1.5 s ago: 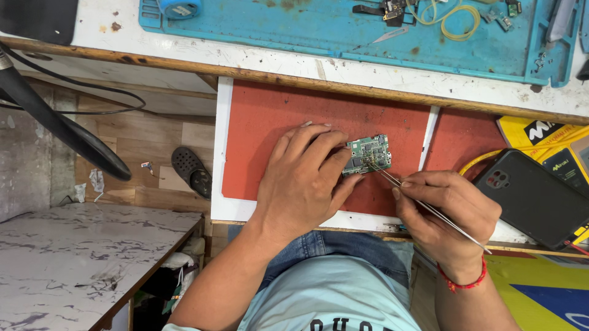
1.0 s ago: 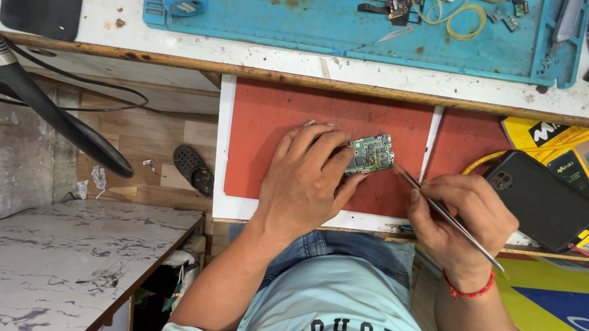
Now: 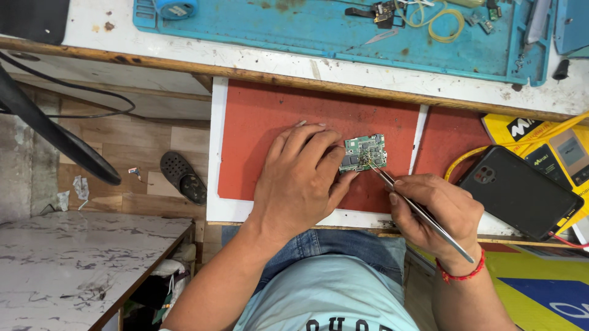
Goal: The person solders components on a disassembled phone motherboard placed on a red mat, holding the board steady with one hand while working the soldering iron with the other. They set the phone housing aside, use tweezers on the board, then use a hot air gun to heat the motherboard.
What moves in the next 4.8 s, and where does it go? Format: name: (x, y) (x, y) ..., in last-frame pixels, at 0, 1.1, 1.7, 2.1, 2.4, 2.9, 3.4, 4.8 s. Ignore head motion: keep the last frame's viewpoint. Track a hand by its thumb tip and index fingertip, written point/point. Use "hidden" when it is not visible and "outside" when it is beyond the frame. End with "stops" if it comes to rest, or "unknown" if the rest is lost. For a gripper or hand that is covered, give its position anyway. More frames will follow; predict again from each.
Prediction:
metal tweezers: (420, 212) (415, 214) (414, 216) (411, 214) (411, 214) (413, 213) (410, 214) (404, 198)
left hand: (351, 175)/(341, 153) (351, 175)/(341, 152) (349, 176)/(338, 151) (347, 176)/(338, 151) (348, 176)/(338, 151) (349, 175)/(339, 151) (349, 176)/(338, 152) (334, 172)/(326, 146)
right hand: (397, 188)/(402, 185) (393, 192)/(394, 185) (387, 193)/(390, 184) (386, 194)/(388, 183) (386, 193)/(388, 183) (387, 191)/(389, 184) (381, 193)/(385, 185) (374, 171)/(383, 146)

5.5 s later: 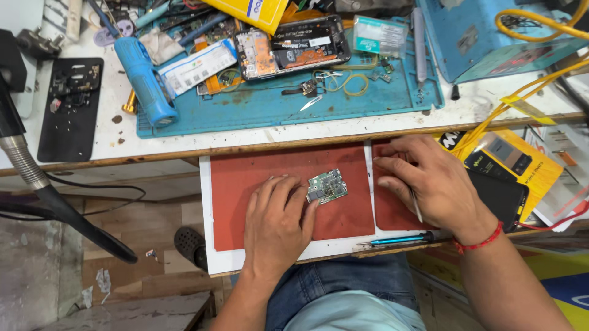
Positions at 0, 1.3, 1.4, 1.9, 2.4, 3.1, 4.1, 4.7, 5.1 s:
metal tweezers: (414, 198) (396, 212) stops
black hot air gun with hose: (6, 115) outside outside (246, 239) (285, 245) (248, 232) (243, 234) (264, 256) (250, 243)
left hand: (315, 204)/(305, 186) outside outside (176, 250)/(147, 223) (268, 286)/(261, 278) (265, 218)/(262, 195) (277, 226)/(268, 205) (285, 234)/(276, 213) (279, 216)/(266, 198)
right hand: (384, 184)/(380, 165) (384, 221)/(376, 190) (381, 227)/(374, 194) (334, 238)/(345, 213) (303, 227)/(295, 192) (356, 196)/(345, 160) (352, 202)/(331, 164) (352, 195)/(329, 162) (351, 195)/(335, 159)

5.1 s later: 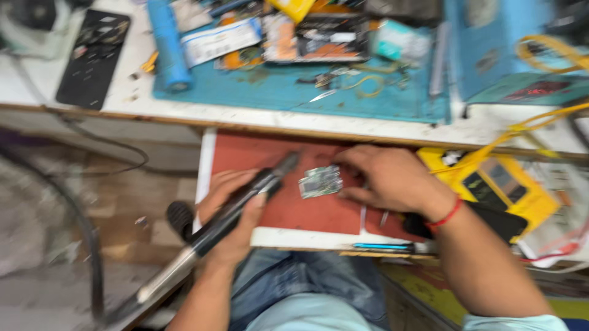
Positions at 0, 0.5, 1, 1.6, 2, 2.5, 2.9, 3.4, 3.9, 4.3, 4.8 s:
black hot air gun with hose: (235, 211) (240, 215) (244, 218) (234, 219) (251, 230) (239, 237) (244, 240) (238, 231) (239, 230) (258, 239) (246, 241)
left hand: (270, 202)/(261, 181) (270, 206)/(266, 188) (273, 208)/(269, 191) (265, 205)/(258, 185) (278, 215)/(272, 194) (270, 220)/(265, 205) (271, 222)/(265, 206) (268, 220)/(262, 200) (274, 220)/(266, 198) (283, 226)/(275, 199) (269, 223)/(266, 203)
right hand: (345, 196)/(335, 158) (347, 194)/(337, 159) (347, 193)/(334, 156) (349, 194)/(336, 145) (350, 196)/(341, 150) (350, 197)/(337, 161) (346, 197)/(332, 159) stops

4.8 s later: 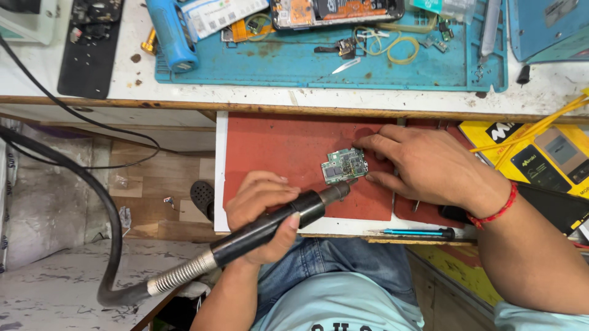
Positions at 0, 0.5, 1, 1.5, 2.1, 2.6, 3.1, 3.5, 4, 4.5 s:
black hot air gun with hose: (268, 229) (270, 228) (276, 223) (271, 229) (251, 215) (258, 213) (277, 222) (260, 210) (296, 182) (300, 173)
left hand: (290, 209)/(286, 189) (298, 209)/(293, 190) (303, 209)/(295, 184) (296, 212)/(289, 190) (283, 200)/(277, 178) (295, 202)/(285, 178) (305, 207)/(295, 185) (295, 195)/(284, 174) (326, 181)/(313, 160) (324, 173)/(314, 158)
right hand: (373, 180)/(356, 140) (370, 179)/(354, 138) (370, 179)/(355, 139) (370, 182)/(356, 141) (373, 180)/(360, 139) (373, 181)/(360, 140) (375, 180)/(361, 139) (373, 181)/(358, 139) (408, 150)/(394, 117) (379, 133)/(369, 97)

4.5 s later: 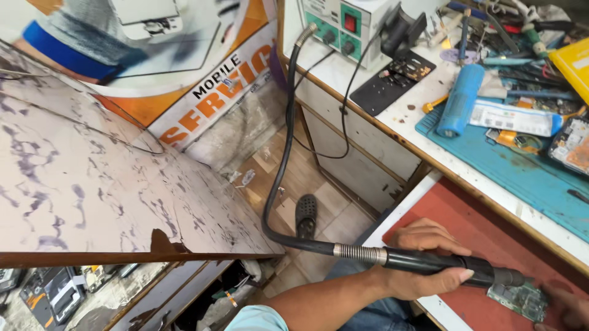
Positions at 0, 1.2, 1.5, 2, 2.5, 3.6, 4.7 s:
black hot air gun with hose: (439, 267) (397, 273) (394, 269) (400, 278) (401, 278) (401, 282) (389, 275)
left hand: (467, 287)/(463, 267) (434, 289)/(434, 268) (434, 286)/(436, 266) (435, 286)/(436, 267) (437, 288)/(440, 265) (430, 286)/(435, 264) (424, 276)/(425, 261)
right hand: (521, 303)/(538, 262) outside/(525, 291) outside/(525, 291) outside/(524, 290) outside/(523, 288) outside/(514, 285) outside/(520, 283)

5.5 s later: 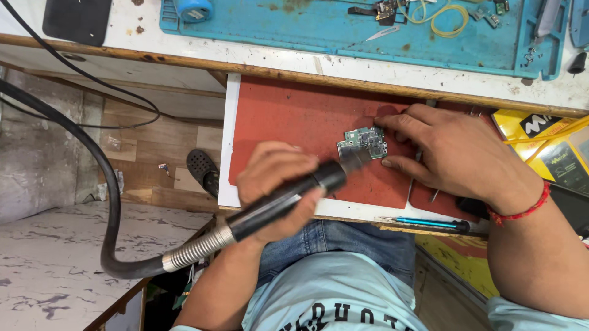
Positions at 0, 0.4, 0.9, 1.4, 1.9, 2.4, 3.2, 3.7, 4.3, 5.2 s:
black hot air gun with hose: (286, 200) (270, 202) (273, 205) (273, 201) (266, 197) (271, 190) (275, 196) (275, 189) (289, 198) (268, 189)
left hand: (319, 186)/(307, 160) (300, 181)/(293, 163) (302, 186)/(294, 167) (305, 185)/(297, 166) (302, 183)/(294, 165) (313, 182)/(303, 159) (304, 179)/(295, 159) (313, 177)/(301, 151) (315, 180)/(304, 156) (309, 180)/(298, 157)

